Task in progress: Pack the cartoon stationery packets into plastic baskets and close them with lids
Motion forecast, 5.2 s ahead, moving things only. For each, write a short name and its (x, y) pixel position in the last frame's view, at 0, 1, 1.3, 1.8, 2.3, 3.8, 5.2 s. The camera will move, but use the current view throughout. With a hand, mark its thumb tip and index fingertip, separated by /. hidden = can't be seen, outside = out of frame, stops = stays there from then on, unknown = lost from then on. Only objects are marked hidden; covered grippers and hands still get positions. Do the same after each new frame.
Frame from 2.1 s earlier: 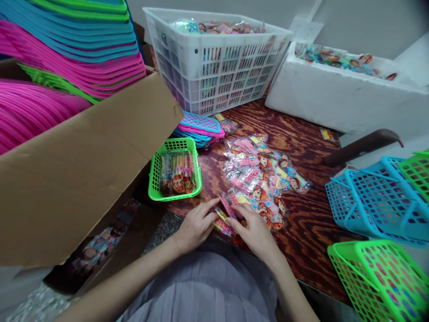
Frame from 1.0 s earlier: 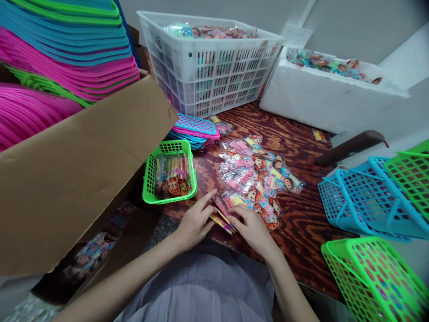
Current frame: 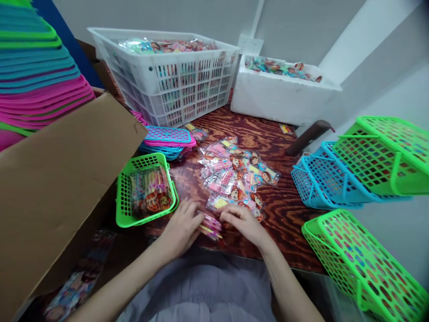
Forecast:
thick stack of cartoon stationery packets: (211, 228) (218, 244) (219, 247) (222, 243) (216, 236) (213, 236) (222, 242)
cartoon packet with yellow erasers: (225, 204) (221, 218) (217, 217) hidden hidden hidden hidden
left hand: (196, 225)/(205, 219) (198, 235)/(208, 230) (197, 235)/(203, 235) (202, 237)/(214, 226) (201, 237)/(212, 227) (198, 232)/(207, 225) (208, 244)/(216, 225)
right hand: (218, 219)/(216, 223) (230, 218)/(222, 210) (227, 221)/(221, 195) (222, 208)/(219, 212) (223, 165)/(217, 162) (214, 224)/(211, 224) (219, 192)/(221, 190)

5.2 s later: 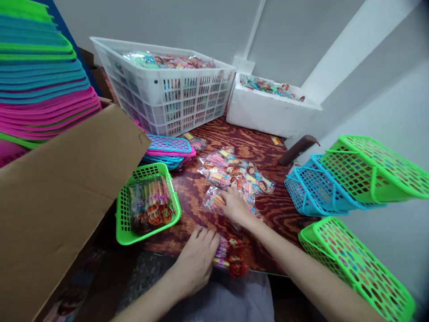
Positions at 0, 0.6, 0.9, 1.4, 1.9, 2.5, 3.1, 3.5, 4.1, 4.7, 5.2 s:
pink cartoon stationery packet: (216, 200) (217, 222) (216, 225) hidden hidden hidden hidden hidden hidden hidden hidden
pink cartoon stationery packet: hidden (250, 212) (250, 212) (250, 212) (243, 206) (241, 220) (231, 230) hidden hidden hidden hidden
yellow and blue cartoon packet: hidden hidden hidden hidden hidden hidden (263, 184) (262, 181) (270, 192) (265, 214) (256, 188)
left hand: (213, 257)/(221, 237) (201, 253)/(217, 238) (197, 254)/(215, 235) (198, 246)/(216, 224) (204, 252)/(219, 233) (203, 253)/(223, 235) (209, 255)/(223, 235) (205, 252)/(225, 230) stops
right hand: (221, 202)/(224, 201) (226, 232)/(219, 216) (222, 233)/(218, 226) (224, 236)/(216, 231) (247, 216)/(249, 206) (242, 227)/(243, 226) (229, 234)/(228, 235) (267, 180)/(267, 179) (283, 185)/(281, 188) (262, 209)/(264, 205) (266, 189)/(259, 183)

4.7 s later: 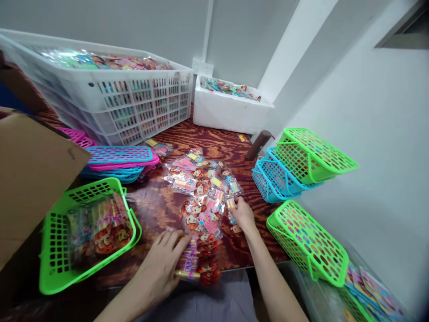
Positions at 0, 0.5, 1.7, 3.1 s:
yellow and blue cartoon packet: (233, 211) (223, 187) (221, 185) (200, 213)
right hand: (232, 207)/(234, 202) (234, 186)/(227, 182) (218, 189)/(218, 183) (205, 197)/(206, 200)

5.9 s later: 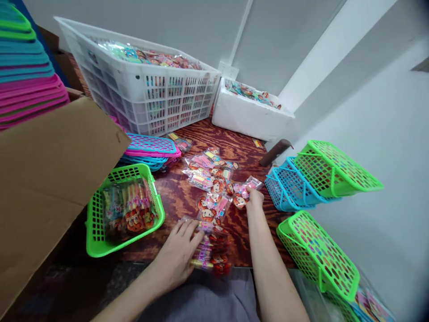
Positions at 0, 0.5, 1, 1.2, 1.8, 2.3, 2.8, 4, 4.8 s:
small green plastic basket: (125, 209) (125, 209) (125, 209) (125, 209) (125, 209) (125, 209) (127, 206) (170, 238) (162, 247)
thick stack of cartoon stationery packets: (210, 255) (208, 256) (210, 254) (212, 256) (211, 254) (196, 253) (192, 246) (209, 225) (169, 230)
pink cartoon stationery packet: (246, 191) (236, 183) (231, 207) (227, 211) (207, 222) hidden hidden hidden hidden
left hand: (190, 259)/(203, 235) (192, 261)/(202, 238) (192, 257)/(204, 235) (192, 259)/(207, 238) (193, 253)/(209, 230) (185, 260)/(203, 221) (156, 232)/(155, 222) (168, 245)/(167, 244) (148, 282)/(163, 266)
right hand: (247, 179)/(246, 182) (236, 180)/(237, 178) (234, 214)/(233, 198) (229, 218)/(227, 215) (206, 225)/(201, 209) (202, 258)/(193, 225) (205, 257)/(192, 221) (206, 241)/(186, 193) (165, 244)/(144, 218)

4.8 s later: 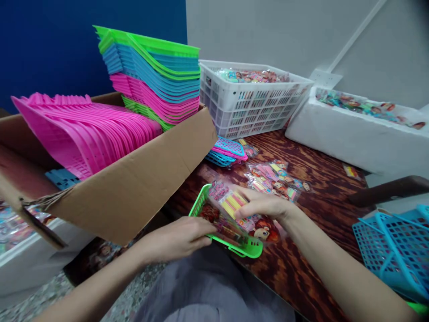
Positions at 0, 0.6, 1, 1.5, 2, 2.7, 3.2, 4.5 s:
small green plastic basket: (225, 224) (227, 224) (226, 220) (226, 223) (228, 221) (225, 219) (225, 216) (224, 212)
thick stack of cartoon stationery packets: (238, 211) (227, 210) (218, 214) (235, 211) (229, 218) (218, 212) (219, 212) (221, 206)
left hand: (214, 240)/(225, 237) (206, 231)/(210, 237) (206, 231)/(206, 240) (205, 230)/(216, 220) (207, 235)/(216, 219) (214, 238)/(220, 225) (222, 234)/(220, 227) (214, 201)/(219, 192)
right hand: (236, 219)/(220, 195) (228, 226)/(212, 188) (220, 230)/(211, 193) (235, 218)/(214, 193) (221, 205)/(219, 210) (220, 204)/(217, 191) (226, 217)/(220, 203) (221, 222)/(221, 218)

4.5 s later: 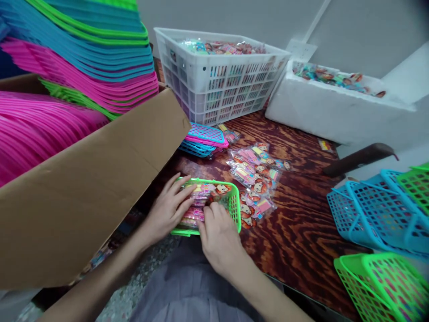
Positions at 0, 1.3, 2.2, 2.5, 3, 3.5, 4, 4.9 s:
small green plastic basket: (206, 208) (192, 176) (189, 180) stops
thick stack of cartoon stationery packets: (202, 202) (200, 172) (190, 178) stops
thin stack of cartoon stationery packets: hidden (247, 217) (241, 231) (248, 247) (250, 246) (253, 249) (252, 250) (250, 247)
left hand: (192, 200)/(198, 188) (208, 180)/(207, 162) (231, 226)/(232, 229) (241, 238)/(240, 241) (235, 243)/(256, 240) (236, 243)/(242, 245) (236, 243)/(246, 245) (237, 240)/(248, 239)
right hand: (202, 221)/(203, 216) (252, 178)/(251, 172) (273, 197)/(274, 195) (277, 244)/(278, 248) (265, 208)/(269, 206) (272, 222)/(270, 216) (267, 197)/(265, 203) (283, 173)/(285, 168)

